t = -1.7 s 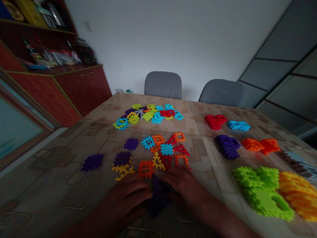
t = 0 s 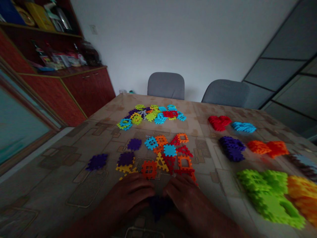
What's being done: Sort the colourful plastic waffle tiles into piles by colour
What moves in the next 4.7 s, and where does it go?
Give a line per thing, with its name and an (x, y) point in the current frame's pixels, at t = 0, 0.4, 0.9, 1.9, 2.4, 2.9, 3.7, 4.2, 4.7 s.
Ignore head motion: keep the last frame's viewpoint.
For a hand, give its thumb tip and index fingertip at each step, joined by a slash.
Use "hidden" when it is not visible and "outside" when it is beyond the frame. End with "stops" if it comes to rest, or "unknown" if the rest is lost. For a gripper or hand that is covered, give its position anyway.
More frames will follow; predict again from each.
stack of purple triangular tiles: (158, 206) (156, 205) (159, 205) (156, 205) (174, 194) (245, 152) (262, 149) (244, 161) (262, 153)
left hand: (150, 197)/(155, 196) (146, 197)/(152, 189) (149, 195)/(153, 191) (156, 196)/(153, 195) (170, 190)/(170, 186) (224, 148)/(229, 144) (203, 173)/(208, 163) (200, 174)/(206, 167) (203, 180)/(206, 172)

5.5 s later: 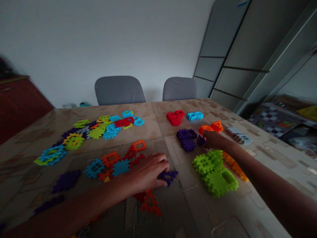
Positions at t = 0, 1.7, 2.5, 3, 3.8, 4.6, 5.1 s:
purple triangular tile: (168, 177) (167, 173) (196, 129) (201, 140) (198, 139) stops
left hand: (164, 186)/(165, 175) (162, 180)/(165, 171) (158, 159)/(166, 147) (145, 168)/(155, 163) (133, 176)/(144, 169) stops
right hand: (199, 142)/(200, 138) (194, 134)/(194, 131) (194, 131)/(197, 132) (199, 137)/(201, 139) (198, 140)/(199, 139) (194, 138)/(195, 138) (194, 140)/(195, 141)

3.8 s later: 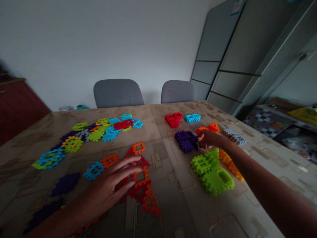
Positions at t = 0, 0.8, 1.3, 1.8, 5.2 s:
left hand: (133, 178)/(144, 170) (133, 180)/(145, 173) (132, 179)/(145, 173) (132, 179)/(145, 173) (52, 229)/(67, 194)

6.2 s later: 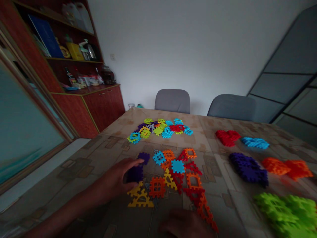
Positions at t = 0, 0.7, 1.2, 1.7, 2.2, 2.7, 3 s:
purple square tile: (134, 173) (134, 164) (137, 176) (138, 181) hidden hidden hidden
purple square tile: (144, 158) (144, 158) (144, 158) (142, 157) (141, 175) (140, 181) (141, 183)
left hand: (135, 181)/(143, 161) (135, 163)/(138, 166) (137, 182)/(142, 166) (134, 190)/(143, 167) (129, 177)/(133, 167) (131, 179)/(136, 172) (130, 176)/(135, 170)

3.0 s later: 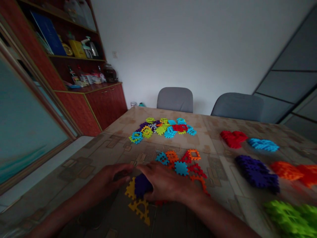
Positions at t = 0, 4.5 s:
purple square tile: (143, 185) (263, 172)
left hand: (131, 177)/(136, 171) (154, 122)/(154, 118)
right hand: (143, 200)/(134, 174) (177, 126)/(178, 122)

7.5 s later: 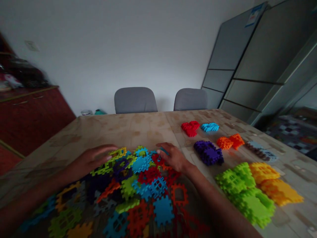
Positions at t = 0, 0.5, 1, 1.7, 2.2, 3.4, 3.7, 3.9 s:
heap of mixed-colour tiles: (119, 177) (115, 184) (121, 176) stops
pile of lime green tiles: (246, 192) (246, 192) (246, 192) (246, 192) (256, 192) (244, 191) stops
right hand: (156, 153)/(154, 149) (158, 176)/(156, 163) (233, 175)/(222, 171) (245, 187)/(244, 193) (274, 183)/(262, 182) (270, 192)/(262, 200) (282, 202)/(270, 202) (289, 219)/(276, 218)

